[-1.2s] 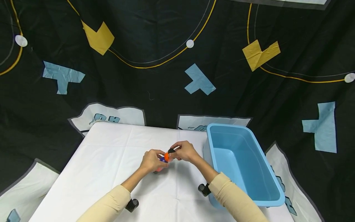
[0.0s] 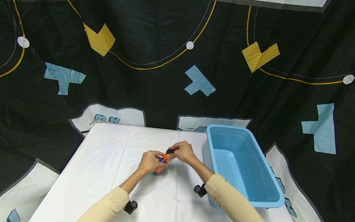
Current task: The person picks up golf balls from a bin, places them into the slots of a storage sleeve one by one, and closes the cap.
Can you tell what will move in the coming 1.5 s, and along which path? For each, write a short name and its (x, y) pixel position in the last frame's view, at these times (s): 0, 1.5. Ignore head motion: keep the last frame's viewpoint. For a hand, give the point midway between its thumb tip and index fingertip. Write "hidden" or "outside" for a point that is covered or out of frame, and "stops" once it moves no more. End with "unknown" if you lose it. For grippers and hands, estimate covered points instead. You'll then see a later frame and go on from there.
golf ball storage sleeve: (161, 162) (167, 154)
black sleeve cap: (170, 152) (168, 145)
left hand: (167, 161) (169, 152)
right hand: (169, 153) (189, 150)

